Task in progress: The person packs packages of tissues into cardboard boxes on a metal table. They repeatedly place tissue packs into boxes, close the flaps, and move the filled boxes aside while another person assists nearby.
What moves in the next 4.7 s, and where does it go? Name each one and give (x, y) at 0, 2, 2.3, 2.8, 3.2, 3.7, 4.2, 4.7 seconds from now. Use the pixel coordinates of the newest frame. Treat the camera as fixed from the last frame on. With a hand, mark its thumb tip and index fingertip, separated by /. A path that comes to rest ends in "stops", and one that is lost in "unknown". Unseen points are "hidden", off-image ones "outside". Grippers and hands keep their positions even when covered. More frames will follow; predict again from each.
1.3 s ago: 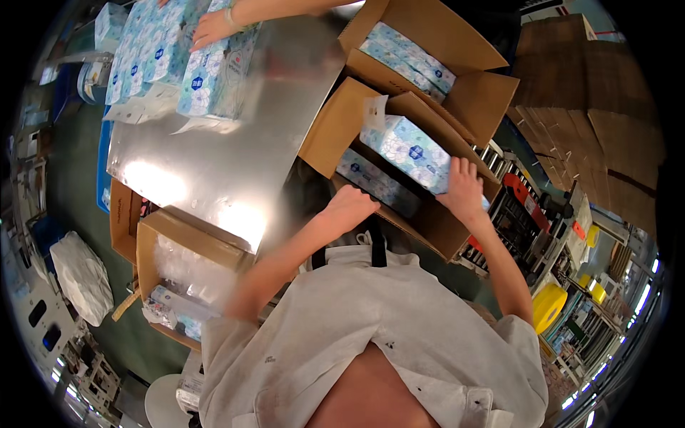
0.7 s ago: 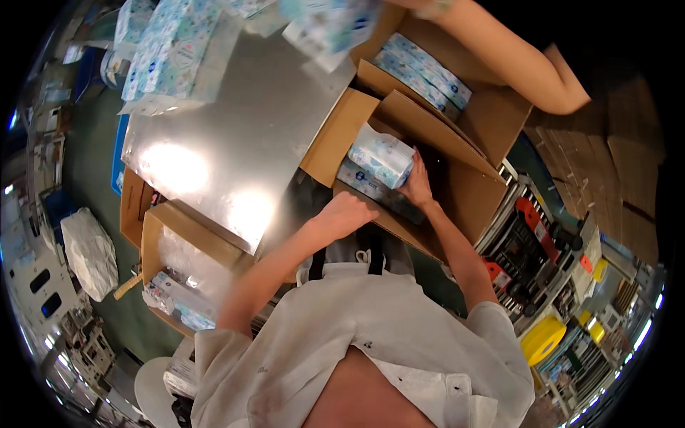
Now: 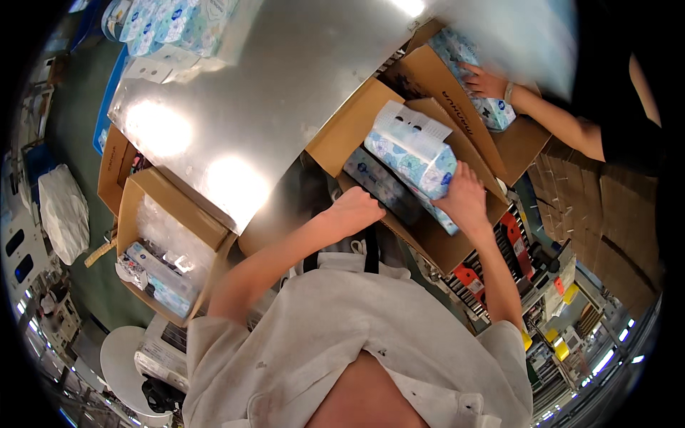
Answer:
blue floral tissue pack: (414, 166) (401, 172) (402, 169) (389, 176) stops
blue floral tissue pack: (193, 21) (193, 21) (193, 21) (193, 21) outside (198, 84) (475, 233) (425, 167)
brown cardboard box: (407, 177) (404, 177) (403, 172) (393, 174) (393, 174) (393, 174) (400, 184) (413, 178)
left hand: (366, 216)/(371, 215) (373, 224)/(374, 222) (375, 220)/(375, 218) (379, 205)/(381, 190) (209, 27)/(199, 2) (183, 151)/(182, 121) (340, 225)/(353, 221) (356, 215)/(360, 214)
right hand: (436, 198)/(456, 166) (383, 165)/(403, 143) (410, 155)/(421, 152) (391, 150)/(386, 140) (270, 133)/(259, 106) (246, 94)/(211, 71) (458, 264)/(495, 209) (424, 181)/(436, 148)

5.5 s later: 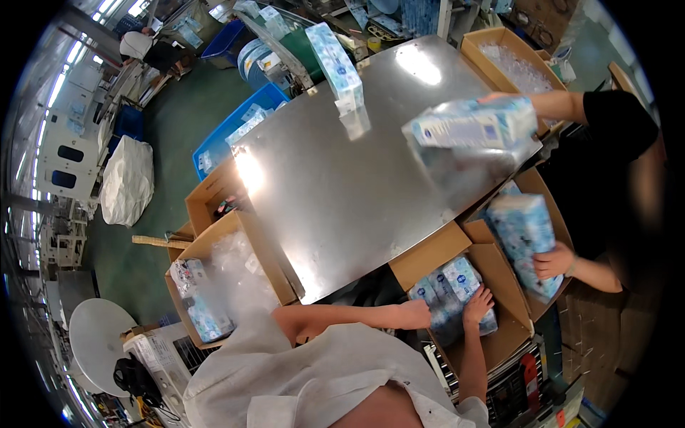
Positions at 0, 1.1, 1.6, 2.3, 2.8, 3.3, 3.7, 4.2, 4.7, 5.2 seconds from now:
blue floral tissue pack: (335, 66) (345, 85) (358, 185) (354, 195) (377, 201) (483, 337) (460, 335) (436, 319) (428, 315) (428, 315)
blue floral tissue pack: hidden (274, 48) (274, 48) (328, 102) (382, 128) (590, 341) (546, 347) (482, 310) (476, 299) (448, 299)
left hand: (416, 324)/(415, 323) (382, 114)/(361, 88) (309, 224)/(332, 197) (348, 222)/(369, 194) (366, 218)/(392, 188) (446, 326)/(490, 324) (433, 319)/(468, 332) (416, 311)/(433, 314) (423, 265)/(430, 252) (407, 258)/(412, 249)
right hand: (478, 297)/(485, 283) (435, 290)/(460, 266) (427, 228)/(430, 209) (384, 141)/(378, 106) (407, 154)/(393, 104) (542, 385)/(583, 377) (509, 362)/(551, 334) (464, 320)/(481, 283) (467, 324)/(477, 286) (441, 287)/(451, 269)

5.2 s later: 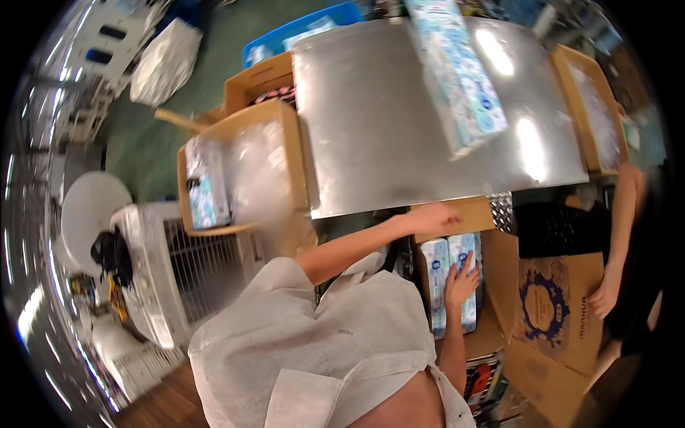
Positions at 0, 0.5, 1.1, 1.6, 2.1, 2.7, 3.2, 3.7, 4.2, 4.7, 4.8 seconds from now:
blue floral tissue pack: (462, 280) (470, 283) (452, 238) stops
blue floral tissue pack: (466, 91) (466, 91) (466, 104) (577, 262) (500, 392) (493, 415) outside outside (465, 427) outside outside
left hand: (443, 222)/(451, 217) (289, 164)/(286, 146) (261, 150)/(256, 142) (441, 272)/(464, 271) (472, 287)/(484, 290) (447, 248)/(463, 258) (460, 238)/(476, 240) (437, 190)/(454, 193) (262, 112)/(257, 99) (315, 101)/(319, 91) (409, 149)/(420, 145)
right hand: (456, 266)/(472, 252) (484, 267)/(484, 267) (477, 143)/(507, 112) (517, 316)/(580, 296) outside outside outside outside (481, 416)/(481, 404) outside outside

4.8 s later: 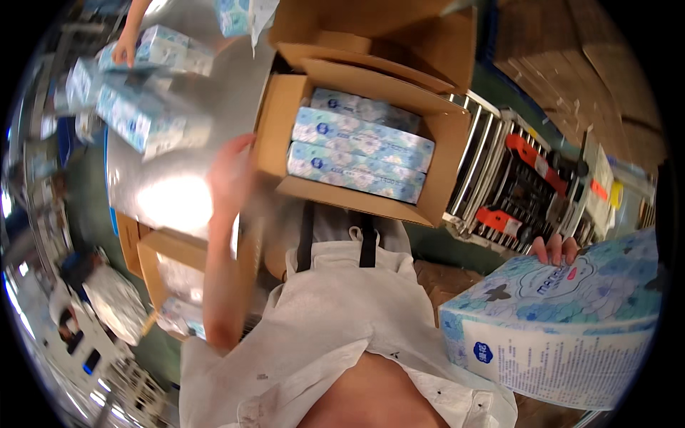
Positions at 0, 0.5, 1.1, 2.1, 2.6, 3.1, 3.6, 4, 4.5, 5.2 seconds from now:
blue floral tissue pack: (557, 321) (482, 393) (512, 287) (354, 95) (382, 104) (379, 102) (380, 96) (401, 122) stops
brown cardboard box: (362, 142) (362, 142) (362, 142) (362, 142) (362, 142) (362, 142) (362, 142) (362, 142) (386, 143) (385, 157)
left hand: (248, 152)/(250, 138) (357, 112)/(365, 96) (331, 149)/(330, 148) (282, 69)/(289, 65) (293, 89)/(293, 93) (237, 193)/(242, 195) (194, 281)/(188, 287) (232, 158)/(235, 144) (351, 128)/(357, 99) (351, 158)/(338, 145)
right hand: (584, 268)/(570, 271) (508, 358)/(498, 358) (518, 339)/(517, 320) (390, 129)/(396, 66) (412, 136)/(388, 82) (407, 127)/(382, 82) (384, 122)/(388, 87) (393, 125)/(405, 92) (458, 209)/(472, 199) (362, 229)/(374, 202)

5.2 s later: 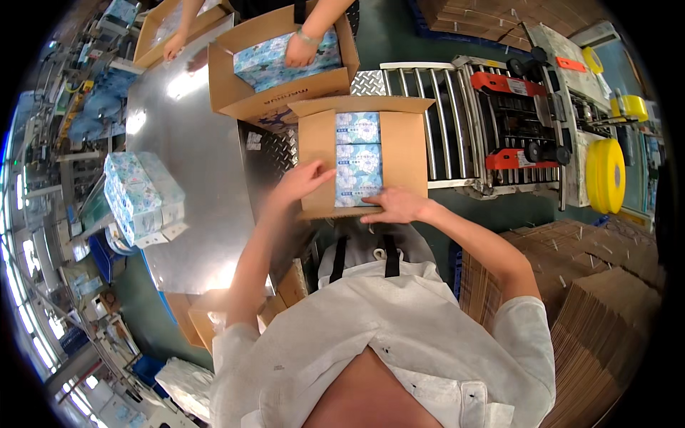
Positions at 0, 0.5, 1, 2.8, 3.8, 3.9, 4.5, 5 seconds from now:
brown cardboard box: (361, 158) (362, 155) (366, 154) (491, 99) (502, 102) (510, 105) hidden hidden
left hand: (333, 172)/(322, 169) (317, 182)/(294, 174) (301, 159)/(299, 156) (428, 81)/(413, 77) (470, 81)/(456, 74) (478, 80)/(465, 74) (507, 106)/(506, 111) (602, 239)/(596, 239)
right hand: (367, 223)/(372, 200) (354, 148)/(352, 130) (370, 183)/(372, 160) (497, 110)/(510, 99) (447, 279)/(458, 274) (454, 279)/(463, 275) (451, 294)/(456, 297) (518, 387)/(509, 400)

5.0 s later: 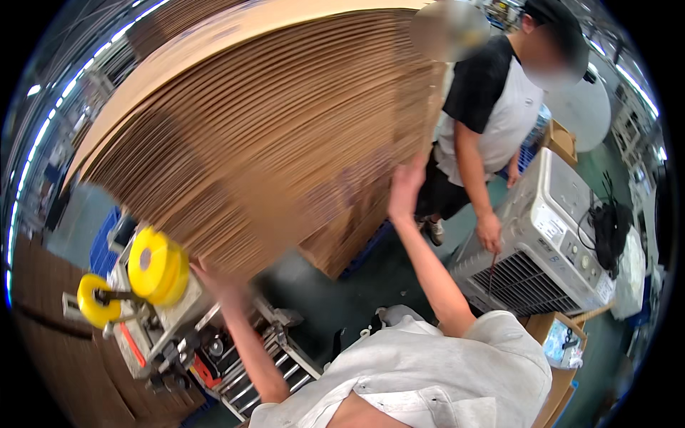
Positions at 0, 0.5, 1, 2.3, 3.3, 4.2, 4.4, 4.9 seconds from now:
flattened printed cardboard box: (225, 37) (225, 37) (225, 37) hidden (174, 323) outside outside outside
left hand: (194, 266)/(203, 252) (217, 257)/(225, 245) (218, 237)/(232, 231) (225, 366)/(193, 366) unknown
right hand: (393, 169)/(414, 154) (383, 123)/(400, 112) (369, 171)/(384, 174) unknown

